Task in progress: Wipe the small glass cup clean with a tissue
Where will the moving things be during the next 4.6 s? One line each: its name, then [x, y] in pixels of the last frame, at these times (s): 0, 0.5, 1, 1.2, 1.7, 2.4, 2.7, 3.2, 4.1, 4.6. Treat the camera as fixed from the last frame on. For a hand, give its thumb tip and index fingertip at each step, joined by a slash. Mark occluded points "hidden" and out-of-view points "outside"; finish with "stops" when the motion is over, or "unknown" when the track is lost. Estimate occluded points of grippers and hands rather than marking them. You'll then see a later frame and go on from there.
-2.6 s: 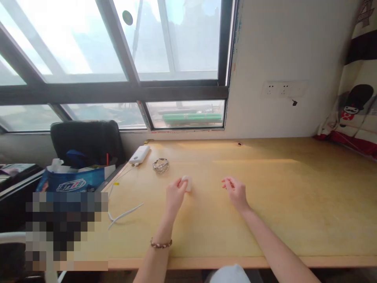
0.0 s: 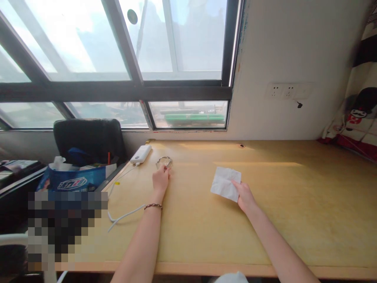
small glass cup: [164, 165] [216, 178] [228, 181] [226, 183] [222, 185] [224, 185] [224, 187] stops
white tissue: [226, 183] [226, 185] [227, 190] [225, 195] [224, 192] [223, 196] stops
left hand: [172, 169]/[172, 169] [217, 190]/[217, 192] [219, 194]/[225, 185] [224, 196]/[217, 174] [222, 193]/[221, 176] [221, 190]/[226, 186] [223, 193]/[225, 187] [223, 194]/[221, 177] [223, 192]/[221, 182] [220, 190]/[224, 190]
right hand: [231, 181]/[229, 179] [235, 176]/[226, 175] [226, 185]/[225, 184] [226, 185]/[225, 191] [227, 184]/[227, 188] [226, 185]/[226, 191] [228, 183]/[227, 191] [225, 187]/[224, 190] [226, 184]/[227, 191] [225, 184]/[228, 192]

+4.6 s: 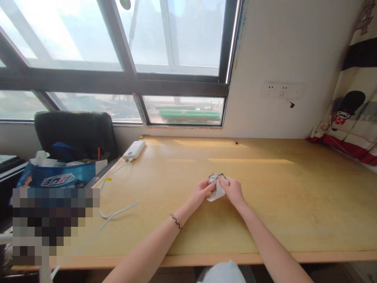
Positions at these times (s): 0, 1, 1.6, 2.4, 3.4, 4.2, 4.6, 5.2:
small glass cup: [216, 182] [215, 182] [216, 182] [213, 179] [217, 182] [213, 194] [214, 187] [221, 183]
white tissue: [218, 190] [216, 193] [219, 192] [220, 181] [223, 188] [217, 194] [221, 186] [226, 181]
left hand: [215, 185]/[219, 185] [215, 185]/[218, 183] [215, 185]/[218, 181] [216, 188]/[210, 169] [215, 185]/[218, 180] [213, 187]/[213, 193] [219, 193]/[218, 188] [223, 199]/[220, 180]
right hand: [220, 180]/[222, 187] [220, 180]/[219, 187] [220, 180]/[221, 185] [219, 182]/[215, 179] [223, 180]/[222, 184] [218, 186]/[216, 187] [222, 182]/[218, 183] [228, 179]/[224, 174]

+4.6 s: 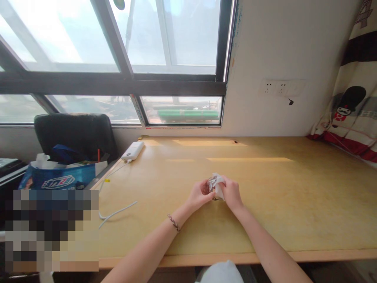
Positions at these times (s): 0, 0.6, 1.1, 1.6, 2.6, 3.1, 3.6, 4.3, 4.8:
small glass cup: [212, 187] [218, 182] [215, 183] [220, 179] [203, 178] [205, 178] [208, 179] [213, 182] [213, 182]
white tissue: [219, 186] [224, 180] [221, 179] [226, 176] [203, 179] [208, 181] [212, 185] [203, 194] [208, 169]
left hand: [217, 193]/[216, 187] [221, 199]/[217, 180] [218, 193]/[215, 179] [214, 185]/[213, 183] [194, 173]/[201, 170] [196, 173]/[202, 171] [199, 174]/[205, 173] [205, 180]/[211, 182] [204, 178]/[208, 174]
right hand: [220, 182]/[216, 182] [226, 179]/[222, 173] [223, 181]/[218, 176] [233, 180]/[229, 168] [254, 190]/[249, 181] unknown

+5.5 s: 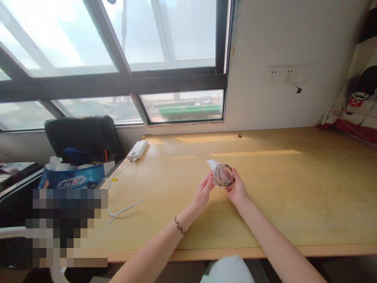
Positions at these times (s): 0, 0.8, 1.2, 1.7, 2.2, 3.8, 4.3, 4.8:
small glass cup: [224, 175] [222, 184] [212, 174] [213, 182] [221, 183] [222, 172] [216, 176] [222, 172]
white tissue: [213, 167] [217, 177] [206, 172] [212, 167] [217, 169] [206, 164] [221, 167] [209, 171]
left hand: [212, 177]/[216, 170] [216, 180]/[221, 175] [206, 175]/[208, 171] [202, 172]/[212, 171] [207, 174]/[218, 173] [214, 183]/[213, 169] [204, 171]/[213, 170] [207, 174]/[211, 171]

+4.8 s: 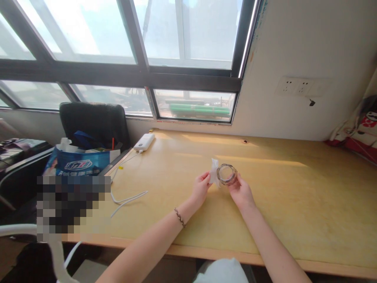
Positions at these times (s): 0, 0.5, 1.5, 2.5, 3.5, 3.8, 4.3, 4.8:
small glass cup: [227, 175] [224, 178] [227, 175] [223, 180] [213, 173] [221, 177] [223, 177] [226, 175]
white tissue: [214, 171] [216, 164] [216, 166] [215, 167] [209, 166] [211, 167] [214, 167] [212, 172]
left hand: [212, 175]/[216, 172] [218, 181]/[220, 169] [223, 186]/[223, 171] [223, 186]/[222, 170] [221, 182]/[212, 164] [224, 190]/[218, 169] [217, 183]/[217, 168] [217, 178]/[219, 170]
right hand: [236, 173]/[236, 173] [231, 175]/[229, 173] [237, 173]/[236, 171] [228, 177]/[226, 176] [223, 180]/[220, 172] [221, 182]/[224, 176] [218, 183]/[225, 169] [224, 179]/[229, 171]

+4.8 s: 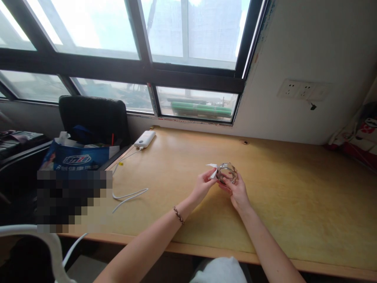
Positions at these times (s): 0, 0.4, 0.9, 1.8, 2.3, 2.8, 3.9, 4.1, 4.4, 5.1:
small glass cup: [227, 175] [231, 173] [223, 177] [226, 177] [227, 178] [220, 180] [226, 177] [226, 177] [226, 177] [223, 178]
white tissue: [213, 171] [218, 177] [215, 179] [214, 169] [215, 169] [215, 168] [217, 187] [218, 189] [214, 172] [212, 174]
left hand: [219, 178]/[220, 169] [217, 175]/[225, 179] [215, 173]/[219, 174] [218, 179]/[219, 177] [218, 181]/[223, 176] [211, 171]/[217, 172] [219, 182]/[224, 184] [219, 183]/[225, 182] [217, 179]/[222, 177] [217, 180]/[217, 185]
right hand: [226, 179]/[230, 171] [230, 176]/[230, 172] [223, 184]/[227, 170] [220, 183]/[233, 169] [220, 183]/[233, 169] [217, 191]/[223, 171] [222, 183]/[229, 168] [221, 182]/[231, 168] [220, 184]/[231, 168] [218, 185]/[228, 169]

